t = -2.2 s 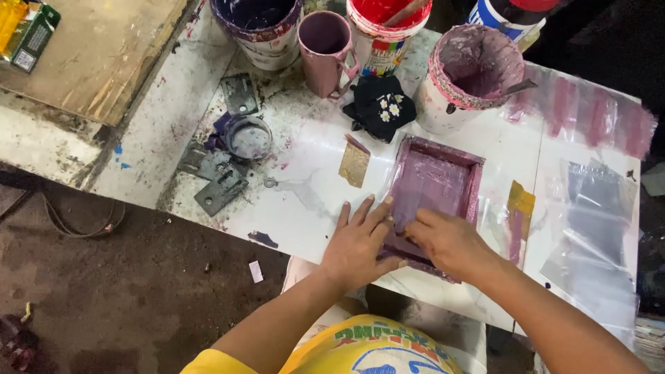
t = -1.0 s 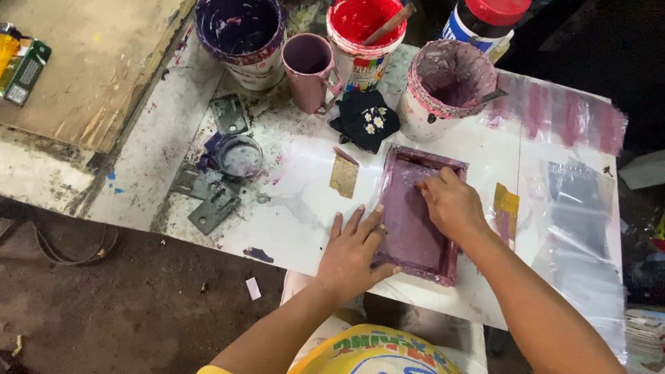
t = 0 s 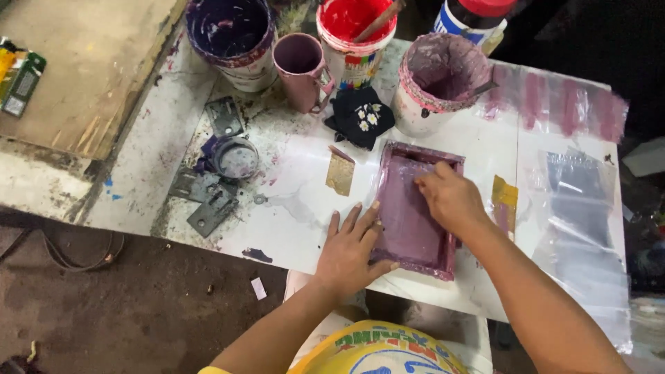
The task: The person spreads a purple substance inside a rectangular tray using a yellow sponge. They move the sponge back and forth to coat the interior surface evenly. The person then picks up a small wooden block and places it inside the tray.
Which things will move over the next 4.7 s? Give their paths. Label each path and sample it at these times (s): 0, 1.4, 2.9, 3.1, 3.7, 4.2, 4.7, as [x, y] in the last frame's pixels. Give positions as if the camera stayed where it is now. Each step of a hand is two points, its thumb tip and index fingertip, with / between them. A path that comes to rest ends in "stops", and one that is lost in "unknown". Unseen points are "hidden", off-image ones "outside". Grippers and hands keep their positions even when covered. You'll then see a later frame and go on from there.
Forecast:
small yellow sponge squeegee: [420, 181] [429, 196] [408, 229] [411, 231] [404, 203] [426, 212] [417, 194]
right hand: [419, 186]/[422, 185] [431, 199]/[431, 198] [411, 238]/[408, 235] [414, 234]/[412, 233] [405, 208]/[403, 207] [429, 215]/[428, 210] [416, 200]/[417, 198]

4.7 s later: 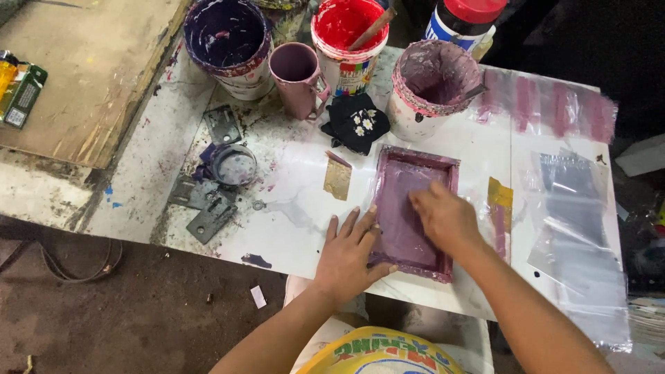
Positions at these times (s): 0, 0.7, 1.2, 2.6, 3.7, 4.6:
small yellow sponge squeegee: [414, 197] [431, 170] [410, 208] [423, 205] [420, 177] [408, 179]
right hand: [413, 203]/[414, 201] [432, 173]/[434, 170] [409, 211]/[410, 211] [424, 209]/[422, 206] [420, 181]/[420, 178] [407, 183]/[409, 179]

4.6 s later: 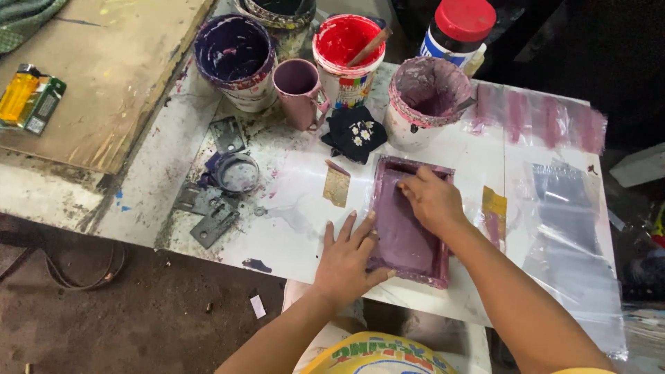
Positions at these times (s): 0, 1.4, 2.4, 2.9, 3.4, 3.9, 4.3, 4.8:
small yellow sponge squeegee: [403, 186] [403, 251] [414, 210] [402, 234] [424, 187] [402, 247] [420, 189] [412, 214]
right hand: [403, 190]/[404, 186] [409, 257]/[404, 247] [413, 214]/[417, 210] [409, 244]/[401, 237] [425, 189]/[426, 188] [402, 252]/[403, 249] [420, 193]/[422, 191] [417, 217]/[415, 213]

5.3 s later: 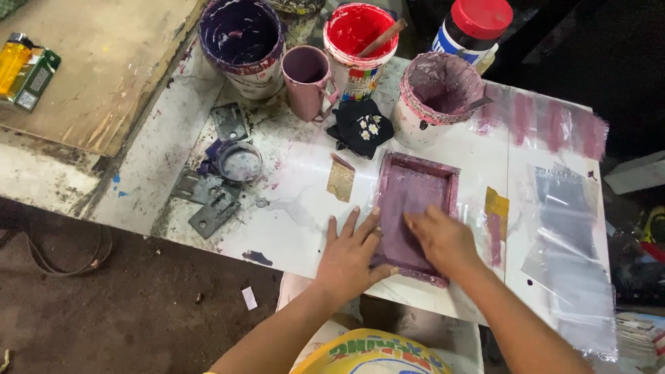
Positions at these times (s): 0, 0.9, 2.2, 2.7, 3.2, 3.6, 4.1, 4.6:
small yellow sponge squeegee: [408, 219] [417, 231] [426, 175] [409, 251] [409, 178] [409, 251] [420, 189] [421, 213]
right hand: [409, 224]/[407, 222] [414, 236]/[416, 235] [428, 178]/[430, 176] [416, 258]/[411, 248] [407, 181]/[410, 180] [418, 256]/[413, 255] [420, 194]/[423, 190] [427, 217]/[428, 214]

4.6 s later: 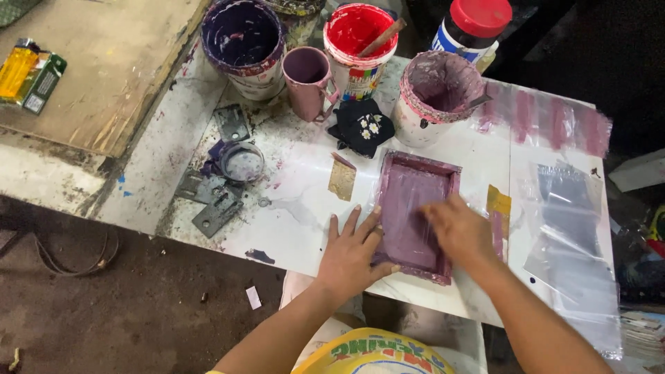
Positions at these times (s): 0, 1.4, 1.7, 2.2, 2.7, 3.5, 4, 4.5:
small yellow sponge squeegee: [422, 211] [408, 255] [421, 192] [404, 222] [405, 170] [426, 182] [408, 250] [427, 203]
right hand: [428, 215]/[429, 213] [415, 268]/[410, 255] [426, 195]/[426, 192] [404, 228]/[402, 228] [407, 173]/[408, 172] [428, 187]/[429, 182] [414, 257]/[408, 245] [429, 204]/[426, 198]

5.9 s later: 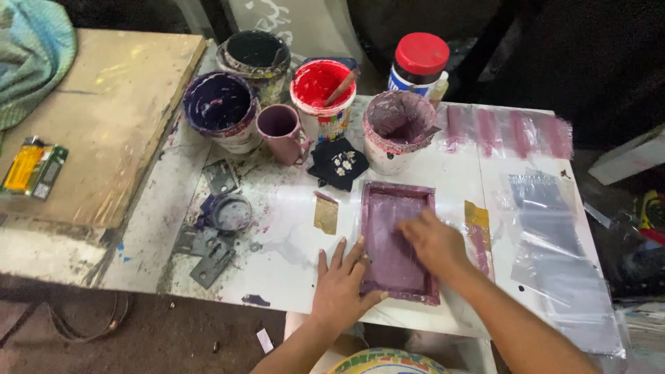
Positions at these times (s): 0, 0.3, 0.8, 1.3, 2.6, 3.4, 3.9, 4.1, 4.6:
small yellow sponge squeegee: [402, 226] [390, 212] [404, 239] [402, 252] [414, 218] [404, 216] [399, 268] [399, 267] [394, 218]
right hand: [404, 230]/[400, 224] [393, 216]/[389, 211] [407, 243]/[404, 235] [405, 260]/[399, 247] [416, 219]/[414, 218] [407, 217]/[404, 213] [404, 275]/[396, 262] [405, 270]/[396, 262] [398, 225]/[392, 217]

